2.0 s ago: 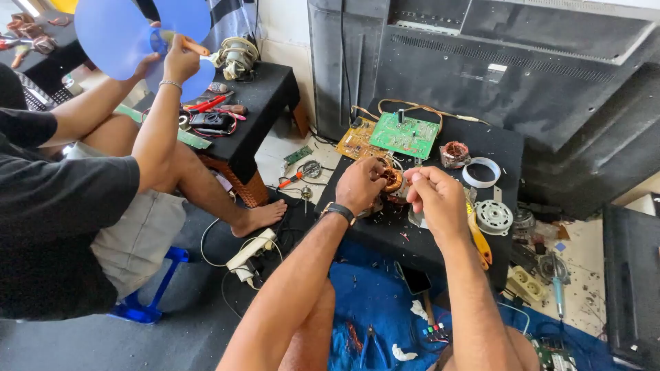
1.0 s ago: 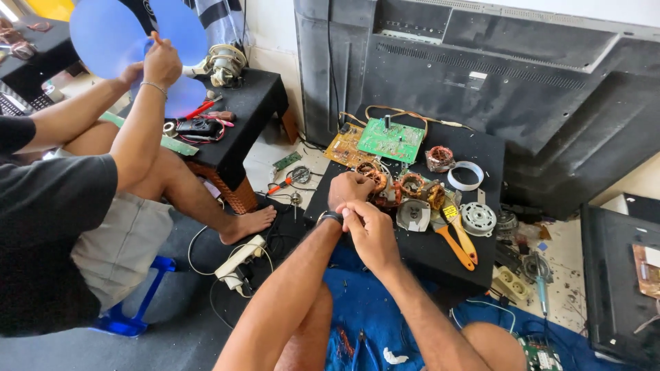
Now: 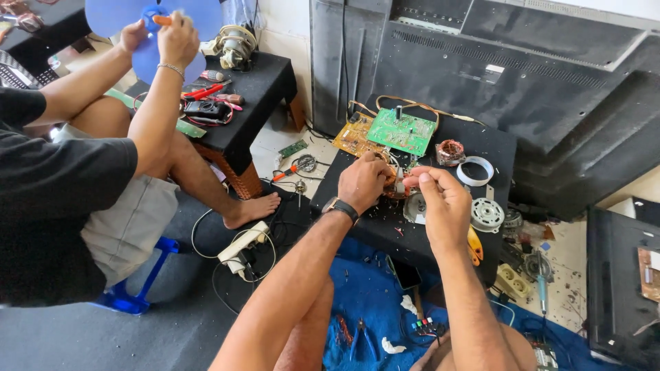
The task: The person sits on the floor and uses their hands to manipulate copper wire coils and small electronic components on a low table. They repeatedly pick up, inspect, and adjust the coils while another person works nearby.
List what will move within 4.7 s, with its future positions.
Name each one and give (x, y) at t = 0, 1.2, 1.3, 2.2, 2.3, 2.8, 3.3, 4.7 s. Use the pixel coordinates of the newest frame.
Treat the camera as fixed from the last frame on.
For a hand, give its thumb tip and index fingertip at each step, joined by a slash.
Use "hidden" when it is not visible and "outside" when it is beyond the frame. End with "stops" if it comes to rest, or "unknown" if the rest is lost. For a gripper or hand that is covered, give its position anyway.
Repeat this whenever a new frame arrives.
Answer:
small copper-wound motor stator: (386, 175) (387, 179) (385, 180) (390, 195) (392, 204) (408, 212) (411, 220) hidden
left hand: (385, 178)/(387, 177) (385, 176)/(384, 177) (384, 178)/(383, 177) (382, 189)/(400, 171) (388, 195)/(405, 175) (405, 214)/(407, 195) (407, 217)/(392, 227) (416, 212)/(407, 208)
right hand: (422, 176)/(409, 171) (443, 172)/(433, 165) (434, 174)/(424, 169) (449, 182)/(437, 179) (452, 178)/(440, 174) (446, 176)/(436, 173) (459, 180)/(448, 177) (453, 212)/(444, 219)

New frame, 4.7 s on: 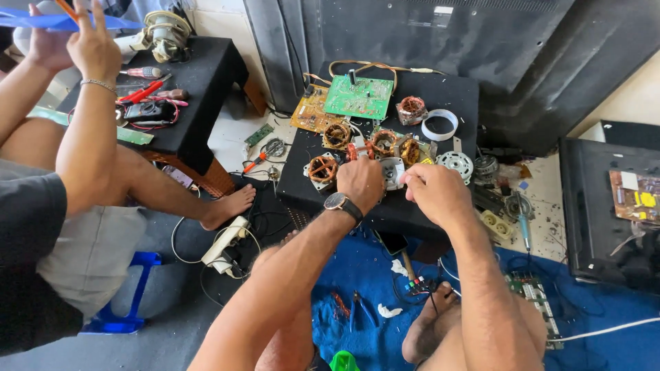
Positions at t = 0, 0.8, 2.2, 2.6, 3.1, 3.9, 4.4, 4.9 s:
left hand: (379, 181)/(370, 179) (367, 175)/(369, 179) (365, 169)/(370, 173) (362, 171)/(369, 175) (364, 174)/(370, 177) (368, 172)/(370, 178) (355, 166)/(356, 174) (356, 138)/(362, 138)
right hand: (407, 177)/(400, 185) (389, 180)/(390, 182) (372, 179)/(374, 183) (371, 181)/(369, 185) (374, 180)/(372, 180) (371, 176)/(370, 180) (375, 180)/(379, 172) (365, 150)/(360, 149)

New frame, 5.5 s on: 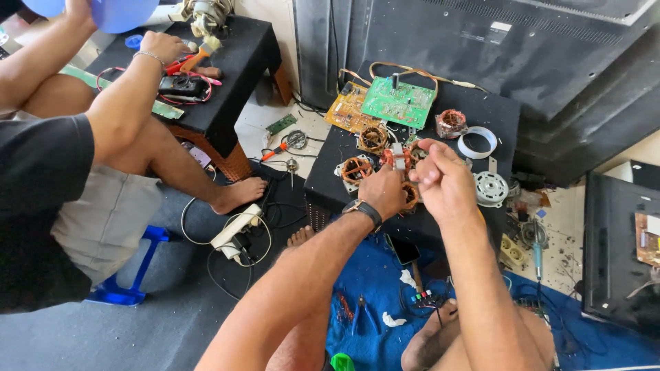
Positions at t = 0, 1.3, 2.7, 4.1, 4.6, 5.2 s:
small copper-wound motor stator: (407, 197) (410, 200) (410, 203) hidden hidden (401, 213)
left hand: (403, 193)/(397, 184) (400, 194)/(412, 185) (403, 215)/(402, 202) (421, 199)/(417, 196) (418, 183)/(417, 173) (411, 186)/(406, 190)
right hand: (433, 147)/(421, 141) (424, 200)/(428, 204) (409, 218)/(431, 229) unknown

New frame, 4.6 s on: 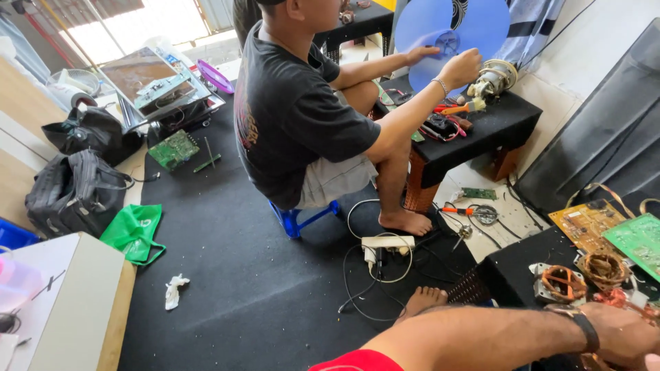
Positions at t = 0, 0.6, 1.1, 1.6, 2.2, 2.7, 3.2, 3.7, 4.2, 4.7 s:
small copper-wound motor stator: hidden outside outside (623, 358) (626, 355) (622, 354) (625, 356) (624, 353) (628, 355) (629, 355)
left hand: (651, 366)/(655, 355) (647, 362)/(633, 360) outside (616, 350)/(620, 352) (611, 350)/(616, 342) (601, 341)/(617, 345) (599, 347)/(612, 344) (604, 351)/(617, 345) (617, 355)/(623, 347) (625, 347)/(621, 347)

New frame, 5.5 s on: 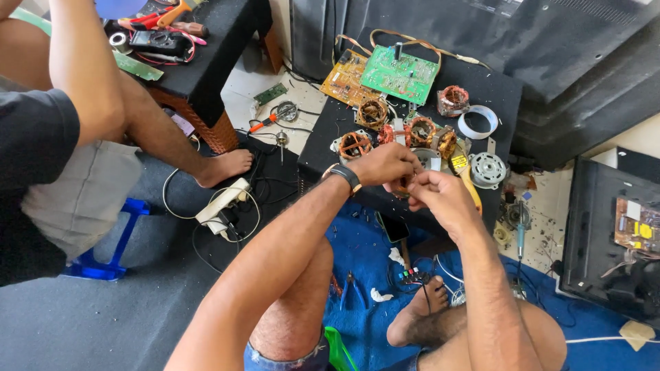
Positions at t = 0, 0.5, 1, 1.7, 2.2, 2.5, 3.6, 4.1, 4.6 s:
left hand: (412, 175)/(420, 180) (417, 169)/(416, 174) (410, 173)/(402, 178) (419, 185)/(420, 180) (417, 172)/(408, 178) (408, 167)/(400, 175) stops
right hand: (407, 188)/(406, 187) (417, 187)/(418, 187) (433, 178)/(426, 176) (432, 178)/(423, 179) (425, 173)/(425, 172) (427, 170)/(428, 171) (422, 174)/(424, 181) (424, 177)/(424, 184) (422, 179)/(426, 187)

